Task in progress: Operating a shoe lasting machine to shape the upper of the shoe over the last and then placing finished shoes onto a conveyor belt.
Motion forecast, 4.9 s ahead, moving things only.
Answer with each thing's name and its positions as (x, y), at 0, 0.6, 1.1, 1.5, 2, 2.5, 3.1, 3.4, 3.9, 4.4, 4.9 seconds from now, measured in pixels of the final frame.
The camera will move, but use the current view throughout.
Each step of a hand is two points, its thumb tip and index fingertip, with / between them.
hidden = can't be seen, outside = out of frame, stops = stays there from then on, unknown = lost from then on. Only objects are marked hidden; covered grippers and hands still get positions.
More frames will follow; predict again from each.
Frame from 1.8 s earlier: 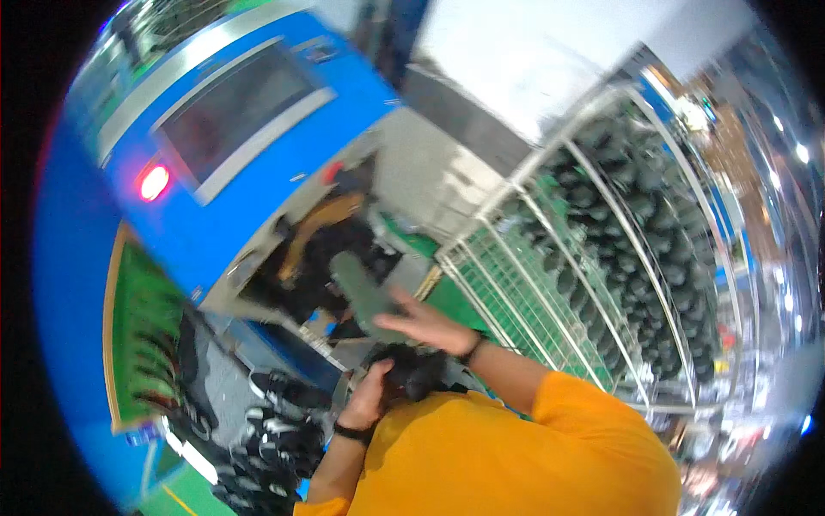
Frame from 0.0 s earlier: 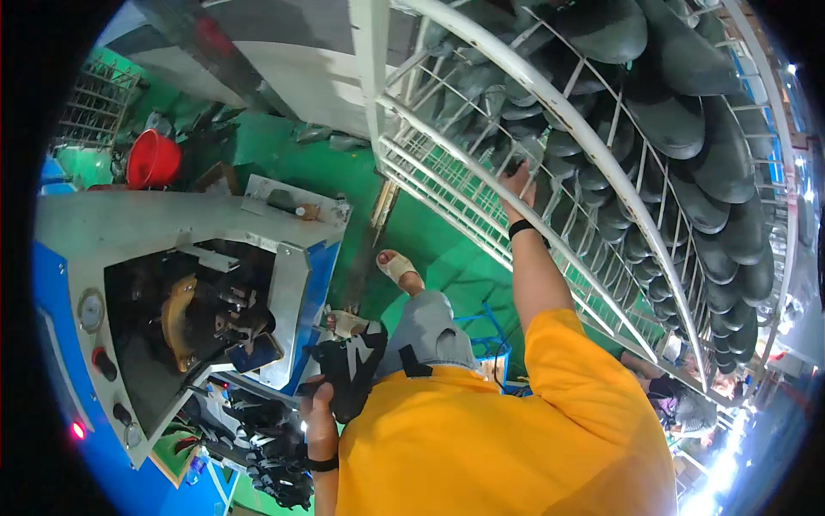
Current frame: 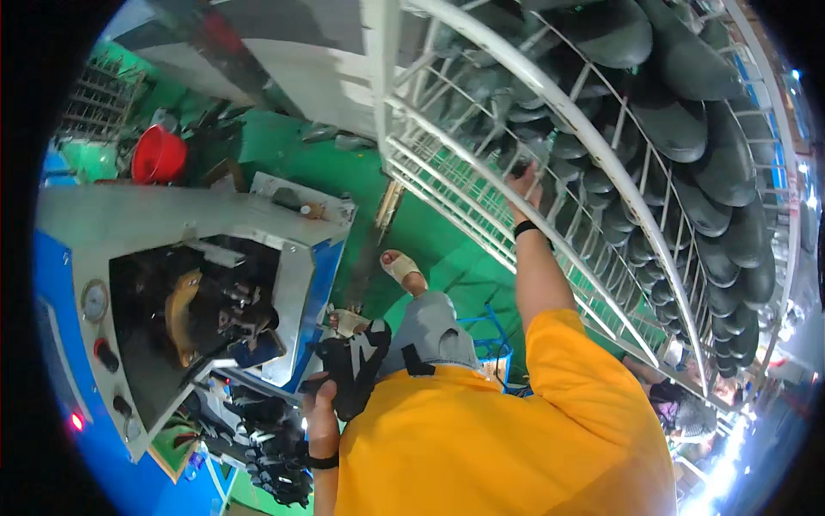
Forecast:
black sneaker with white logo: (353, 365) (276, 475) (262, 475) stops
black sneaker with white logo: hidden (201, 467) (201, 467) (215, 426) (182, 500) (218, 467) (212, 365) (215, 346) (232, 402) (295, 431) (357, 372)
dark green shoe last: hidden hidden hidden hidden (212, 476) (253, 367) hidden hidden hidden (248, 330) (554, 200)
left hand: (333, 381)/(329, 370) (289, 492)/(286, 486) (297, 471)/(302, 472) (225, 400)/(218, 411) (218, 470)/(206, 458) (310, 440)/(321, 450) (280, 351)/(288, 354) (271, 332)/(282, 336) (278, 345)/(308, 351) (304, 388)/(317, 369) (331, 370)/(332, 365)
right hand: (514, 172)/(529, 166) (474, 171)/(478, 171) (161, 408)/(133, 389) (148, 390)/(122, 398) (224, 460)/(169, 447) (267, 353)/(265, 354) (254, 315)/(205, 291) (234, 299)/(196, 269) (300, 341)/(257, 332) (260, 355)/(252, 309) (568, 203)/(543, 195)

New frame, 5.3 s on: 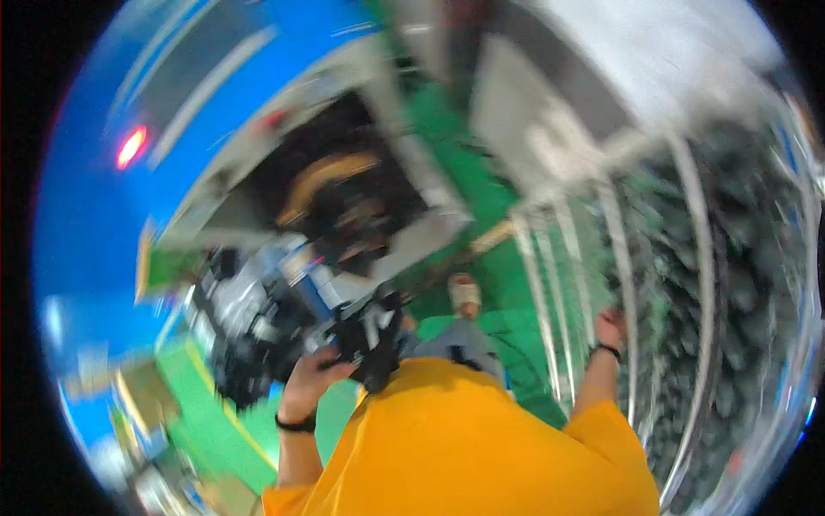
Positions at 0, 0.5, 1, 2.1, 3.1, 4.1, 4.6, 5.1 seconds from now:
black sneaker with white logo: (235, 372) (235, 372) (235, 407) hidden hidden hidden hidden hidden
black sneaker with white logo: (369, 338) (246, 354) (247, 377) hidden hidden hidden hidden hidden
black sneaker with white logo: (218, 258) (218, 258) (218, 258) (218, 258) (228, 275) (421, 287) (366, 227) (360, 211)
left hand: (353, 370)/(349, 362) (248, 369)/(256, 371) (267, 411)/(269, 409) (276, 419)/(263, 414) (253, 311)/(235, 298) (350, 302)/(368, 312) (354, 313)/(361, 314) (338, 301)/(342, 300)
right hand: (623, 307)/(619, 303) (489, 261)/(488, 265) (435, 252)/(437, 257) (221, 224)/(206, 211) (223, 327)/(210, 246) (434, 260)/(420, 240) (362, 232)/(356, 178) (360, 215)/(361, 161)

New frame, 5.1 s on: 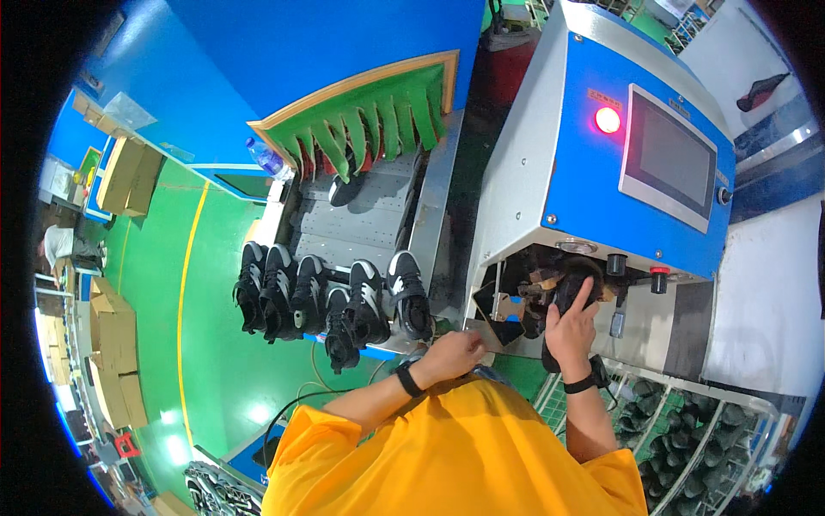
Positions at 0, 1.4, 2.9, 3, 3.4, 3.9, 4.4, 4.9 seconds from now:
black sneaker with white logo: (570, 307) (560, 434) (345, 308) stops
black sneaker with white logo: (344, 187) (344, 187) (344, 187) (344, 187) (392, 194) (506, 335) (583, 379) (575, 315)
dark green shoe last: hidden hidden hidden hidden hidden (465, 309) (548, 347) (555, 343)
left hand: (489, 345)/(482, 343) (538, 423)/(534, 402) (363, 267)/(350, 249) (369, 249)/(351, 230) (400, 200)/(407, 222) (491, 382)/(485, 320) (532, 406)/(512, 416) (520, 330)/(520, 344)
right hand: (558, 304)/(595, 277) (563, 483)/(560, 475) (604, 254)/(642, 233) (607, 259)/(644, 239) (593, 256)/(623, 235) (524, 345)/(534, 276) (584, 375)/(592, 344) (565, 318)/(586, 279)

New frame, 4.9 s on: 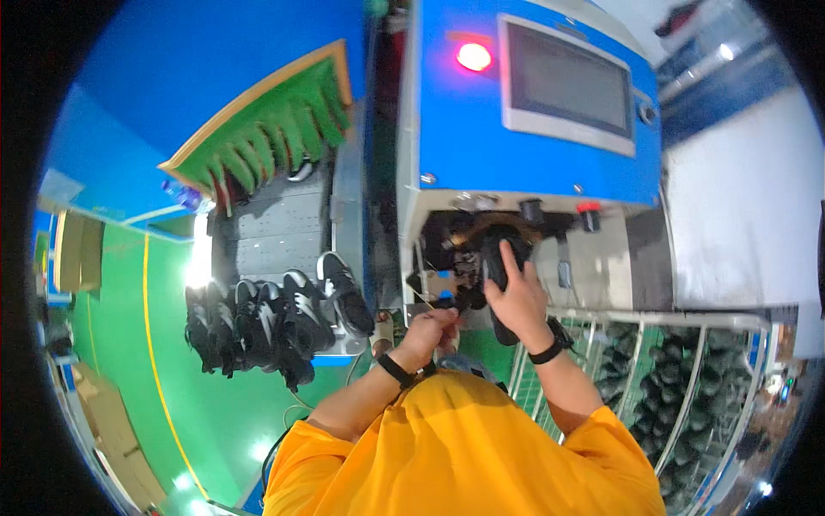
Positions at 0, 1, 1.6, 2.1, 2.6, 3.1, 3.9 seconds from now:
black sneaker with white logo: (267, 324) (267, 324) (267, 324) (267, 324) (267, 324) (235, 340) outside
black sneaker with white logo: (504, 277) (494, 389) (453, 371) (469, 378) (281, 324) (292, 333) outside
dark green shoe last: (494, 311) (506, 300) (543, 391) hidden hidden hidden hidden
left hand: (456, 306)/(460, 319) (488, 352)/(489, 381) (451, 357)/(442, 354) (460, 382)/(445, 371) (270, 373)/(260, 359) (267, 368)/(263, 364) outside
right hand: (498, 283)/(510, 238) (508, 386)/(531, 351) (561, 412)/(550, 399) (569, 465)/(571, 459) (568, 392)/(560, 397) (525, 325)/(522, 324) (473, 319)/(470, 313)

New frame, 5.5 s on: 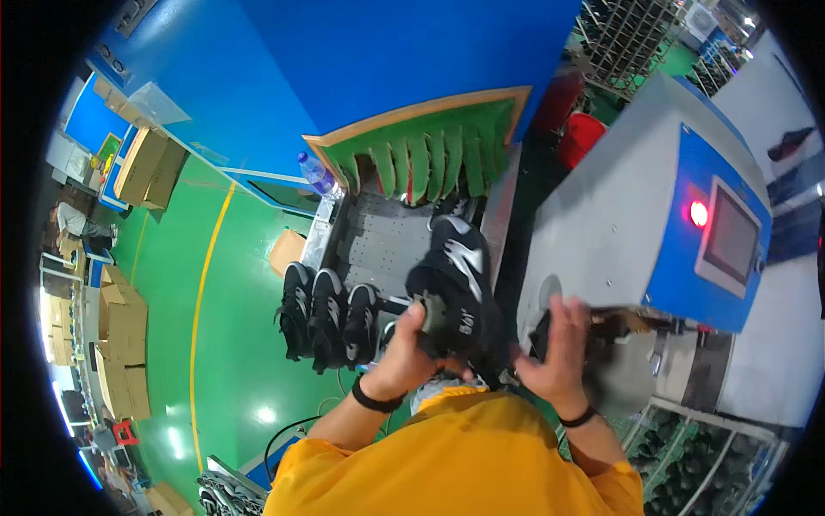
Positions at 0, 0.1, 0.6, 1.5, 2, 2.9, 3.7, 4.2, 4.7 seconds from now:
black sneaker with white logo: (459, 294) (518, 369) (592, 413) (619, 373) (614, 356) (544, 444) (558, 467) (589, 493) (590, 478)
dark green shoe last: (433, 313) (478, 353) (552, 378) hidden hidden (602, 369) outside outside hidden
left hand: (415, 295)/(468, 304) (469, 356)/(520, 381) (578, 424)/(578, 384) (563, 382)/(561, 390) (558, 365)/(557, 375) (540, 439)/(526, 422) (565, 445)/(554, 415) (598, 477)/(589, 461) (587, 466)/(572, 450)
right hand: (540, 341)/(562, 312) (513, 363)/(542, 319) (597, 384)/(580, 362) (606, 362)/(633, 331) (609, 343)/(634, 319) (602, 381)/(596, 369) outside outside outside

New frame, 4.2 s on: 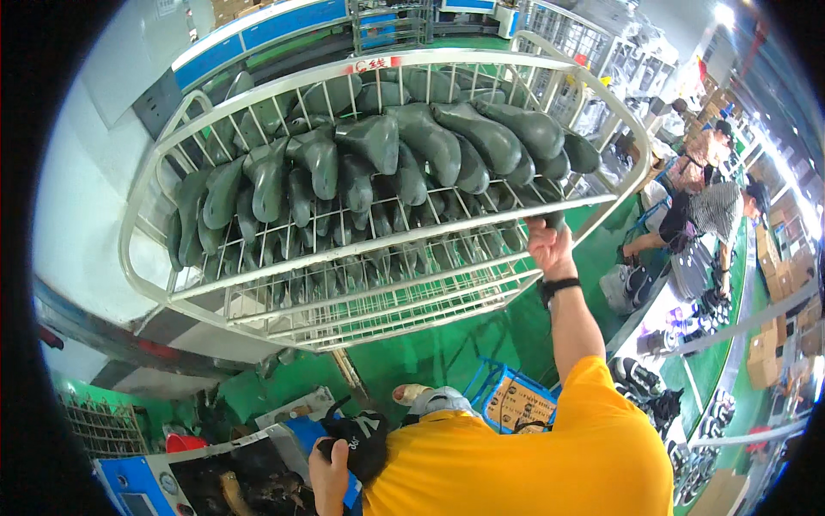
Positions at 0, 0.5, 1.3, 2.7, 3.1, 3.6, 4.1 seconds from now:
black sneaker with white logo: (358, 441) (354, 476) (333, 495) outside outside outside outside
left hand: (341, 437)/(342, 444) (339, 473)/(347, 471) outside outside outside outside outside
right hand: (555, 210)/(540, 210) (466, 223)/(459, 231) (309, 494)/(331, 503) outside outside outside outside

